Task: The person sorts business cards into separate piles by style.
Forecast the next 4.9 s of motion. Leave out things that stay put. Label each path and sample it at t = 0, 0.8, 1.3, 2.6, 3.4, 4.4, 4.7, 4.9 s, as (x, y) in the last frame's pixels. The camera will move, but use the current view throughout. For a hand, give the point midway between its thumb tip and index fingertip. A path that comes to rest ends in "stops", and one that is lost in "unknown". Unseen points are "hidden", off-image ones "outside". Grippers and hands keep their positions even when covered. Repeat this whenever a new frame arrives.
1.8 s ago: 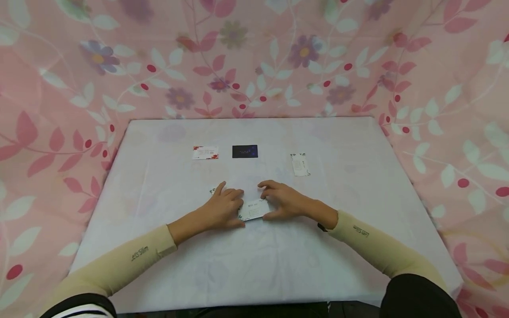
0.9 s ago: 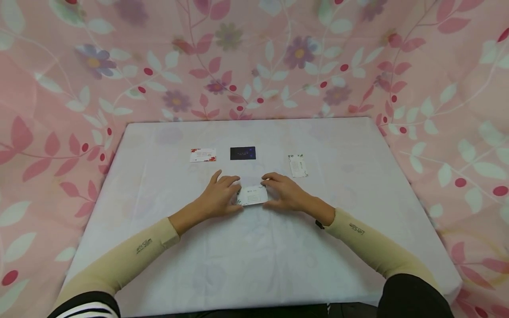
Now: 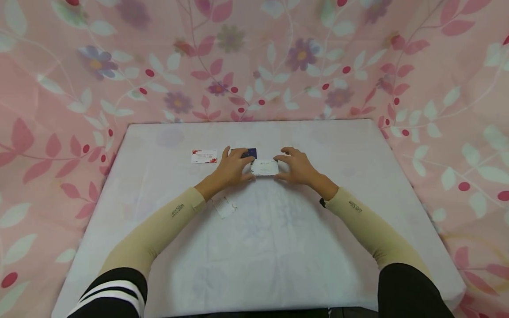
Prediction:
white business card with green leaf corners: (265, 167) (278, 153) stops
left hand: (253, 169) (267, 153) (272, 156) (272, 155) (271, 156) (261, 168) (244, 184) (245, 181)
right hand: (273, 169) (286, 154) (290, 155) (293, 155) (290, 155) (322, 167) (317, 174) (311, 171)

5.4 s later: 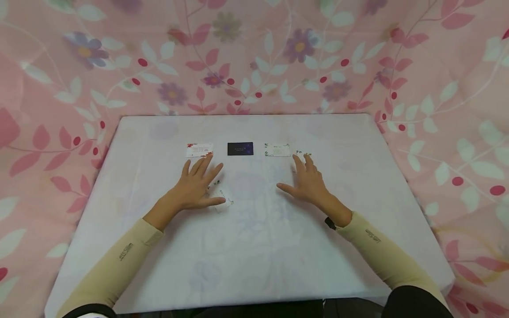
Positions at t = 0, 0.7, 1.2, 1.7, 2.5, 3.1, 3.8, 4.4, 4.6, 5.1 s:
white business card with green leaf corners: (220, 196) (220, 196) (220, 196) (218, 198) (220, 203) (233, 185) (239, 181) (252, 175) (255, 176) (264, 166)
left hand: (221, 183) (210, 190) (213, 191) (210, 197) (206, 194) (218, 180) (223, 174) (239, 176) (240, 178) (249, 167)
right hand: (285, 170) (237, 201) (220, 205) (222, 203) (229, 198) (241, 184) (245, 182) (258, 179) (260, 178) (270, 168)

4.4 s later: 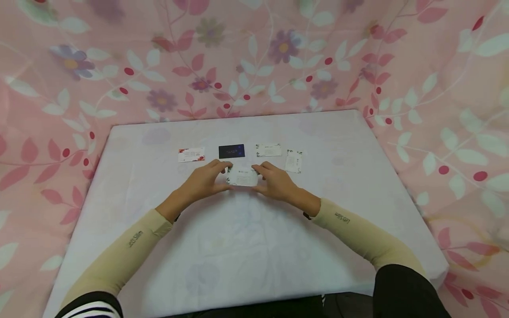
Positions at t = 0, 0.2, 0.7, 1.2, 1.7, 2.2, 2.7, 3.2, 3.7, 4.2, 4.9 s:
white business card with green leaf corners: (242, 176) (245, 177) (254, 166) (271, 146) (274, 143) (273, 144) (274, 142) (275, 142) (275, 141) (270, 141) (270, 141)
left hand: (230, 178) (232, 180) (240, 168) (258, 149) (261, 149) (259, 151) (258, 151) (258, 152) (258, 152) (257, 148) (235, 171)
right hand: (249, 179) (251, 178) (260, 168) (276, 150) (278, 148) (276, 149) (276, 149) (277, 150) (277, 149) (298, 136) (317, 165)

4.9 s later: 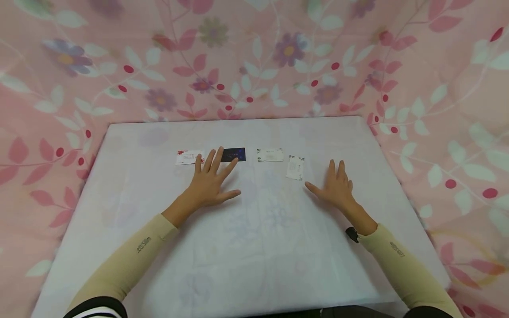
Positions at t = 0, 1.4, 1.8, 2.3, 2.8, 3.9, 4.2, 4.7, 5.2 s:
left hand: (236, 176) (272, 173) (279, 169) (283, 168) (280, 169) (292, 170) stops
right hand: (320, 172) (298, 179) (296, 176) (305, 173) (305, 174) (309, 176) stops

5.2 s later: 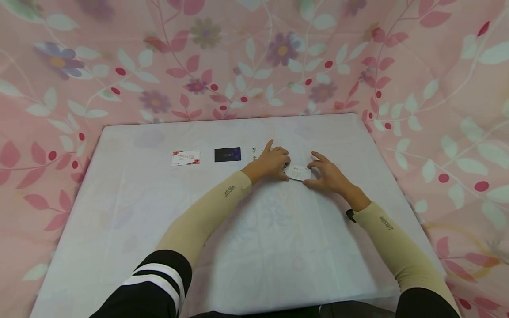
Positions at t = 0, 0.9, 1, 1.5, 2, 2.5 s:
white business card with green leaf corners: (297, 172) (295, 169) (295, 169) (283, 159) (271, 149) (268, 151)
left hand: (288, 172) (285, 169) (285, 169) (273, 159) (262, 149) (258, 154)
right hand: (306, 177) (302, 173) (301, 173) (291, 163) (279, 150) (274, 152)

